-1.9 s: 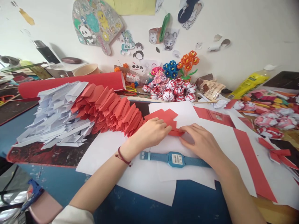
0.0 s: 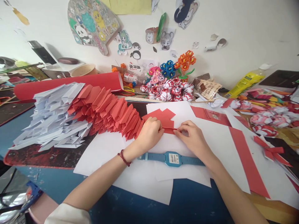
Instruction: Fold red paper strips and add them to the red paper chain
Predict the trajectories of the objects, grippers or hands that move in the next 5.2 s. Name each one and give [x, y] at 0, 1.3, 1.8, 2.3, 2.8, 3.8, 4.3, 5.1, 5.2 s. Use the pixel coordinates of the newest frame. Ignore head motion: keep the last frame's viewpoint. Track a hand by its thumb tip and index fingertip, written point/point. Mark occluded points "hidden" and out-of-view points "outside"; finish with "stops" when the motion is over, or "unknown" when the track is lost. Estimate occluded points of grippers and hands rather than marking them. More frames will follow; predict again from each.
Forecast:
red paper strip folded narrow: [168, 131] [168, 130] [168, 131] [169, 131] [169, 129] [173, 130] [166, 111] [164, 115] [163, 116]
left hand: [159, 128]/[159, 132] [159, 129]/[155, 135] [168, 125]/[164, 125] [167, 128]/[163, 127] [165, 127]/[164, 128] [167, 131]/[164, 133] [161, 119]/[163, 120] [161, 121]/[160, 123] [160, 120]/[159, 123]
right hand: [175, 130]/[177, 134] [176, 130]/[179, 134] [176, 131]/[179, 134] [179, 131]/[179, 127] [174, 129]/[173, 129] [176, 132]/[173, 133] [169, 111]/[166, 113] [166, 111]/[166, 108] [165, 111]/[166, 107]

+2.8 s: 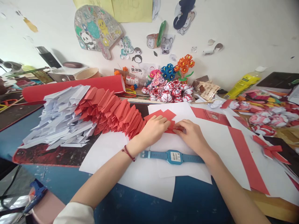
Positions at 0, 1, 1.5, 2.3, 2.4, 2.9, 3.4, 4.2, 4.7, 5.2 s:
red paper strip folded narrow: [171, 129] [174, 129] [167, 111] [165, 115] [165, 115] [167, 118] [170, 116] [169, 117] [141, 109] hidden
left hand: [166, 126]/[166, 128] [169, 130]/[166, 132] [162, 119]/[164, 120] [163, 120]/[162, 123] [162, 119]/[161, 123] [164, 121]/[162, 126] [163, 120]/[162, 124] [158, 125]/[158, 121] [132, 123]/[133, 131] [106, 116]/[107, 123]
right hand: [175, 128]/[175, 129] [178, 131]/[174, 132] [170, 111]/[168, 113] [168, 111]/[167, 108] [167, 111]/[167, 107] [168, 113]/[172, 113] [175, 108]/[177, 108] [175, 107]/[175, 107] [171, 110]/[167, 111] [168, 111]/[165, 113]

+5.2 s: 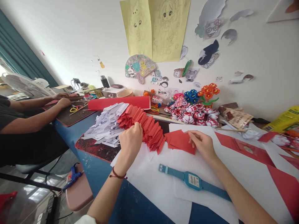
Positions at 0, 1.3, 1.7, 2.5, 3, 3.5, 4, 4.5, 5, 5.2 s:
red paper strip: hidden hidden hidden [187, 136] [190, 136] [193, 139] [187, 135] stops
left hand: [139, 127]/[138, 133] [141, 130]/[139, 136] [140, 128]/[137, 136] [185, 145]/[186, 150] [184, 133]/[187, 134] [188, 138]/[194, 141] [185, 136]/[183, 129] [183, 132]/[183, 135] [183, 130]/[182, 131] [181, 131]/[183, 129]
right hand: [190, 132]/[186, 133] [187, 134]/[185, 135] [188, 135]/[185, 135] [196, 130]/[192, 130] [202, 127]/[190, 129] [192, 130]/[189, 127] [192, 131]/[191, 127] [188, 133]/[188, 136] [187, 135]/[188, 139] [187, 136]/[186, 138]

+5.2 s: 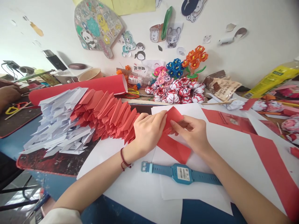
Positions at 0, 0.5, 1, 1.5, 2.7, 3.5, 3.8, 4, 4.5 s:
red paper strip: [171, 119] [176, 117] [173, 117] [171, 122] [173, 127] [171, 131] [170, 132] [171, 132] [168, 132]
left hand: [164, 117]/[166, 113] [170, 125]/[177, 113] [169, 119]/[172, 112] [172, 121]/[171, 120] [179, 130]/[173, 131] [173, 120]/[169, 124] [173, 119]/[167, 126] [173, 120]/[167, 126] [170, 121]/[170, 121]
right hand: [171, 123]/[171, 125] [174, 120]/[173, 127] [177, 117]/[179, 129] [177, 117]/[176, 124] [176, 118]/[175, 122] [175, 120]/[175, 124] [176, 121]/[175, 127] [176, 121]/[175, 127] [174, 123]/[173, 127]

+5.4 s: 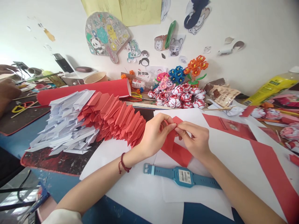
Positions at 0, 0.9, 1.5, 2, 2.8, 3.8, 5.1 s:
red paper strip: [171, 135] [172, 135] [173, 137] [176, 136] [176, 133] [177, 135] [183, 125]
left hand: [175, 124]/[172, 125] [175, 122]/[173, 119] [176, 121]/[170, 124] [178, 124]/[171, 133] [180, 128]/[171, 135] [177, 125]/[172, 134] [178, 130]/[169, 138]
right hand: [178, 128]/[175, 135] [178, 126]/[178, 134] [177, 127]/[177, 135] [179, 124]/[179, 131] [181, 122]/[179, 128] [179, 123]/[179, 129] [192, 114]/[189, 123]

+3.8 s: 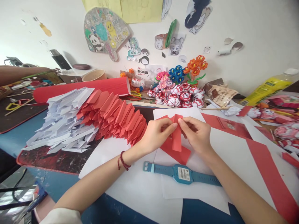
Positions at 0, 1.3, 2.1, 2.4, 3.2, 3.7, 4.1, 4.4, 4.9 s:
red paper strip: [177, 133] [183, 123] [176, 123] [180, 122] [174, 119] [167, 121] [172, 131] [174, 133] [166, 124]
left hand: [177, 124]/[172, 133] [177, 128]/[169, 137] [172, 123]/[171, 129] [171, 126]/[170, 131] [166, 116]/[166, 120] [163, 113]/[162, 117] [174, 123]/[169, 128] [170, 121]/[166, 127] [159, 109]/[156, 114]
right hand: [179, 121]/[179, 128] [192, 113]/[189, 122] [177, 122]/[176, 129] [187, 115]/[186, 123] [184, 117]/[182, 122] [178, 122]/[178, 127] [173, 126]/[171, 131] [174, 129]/[176, 136] [176, 128]/[176, 135]

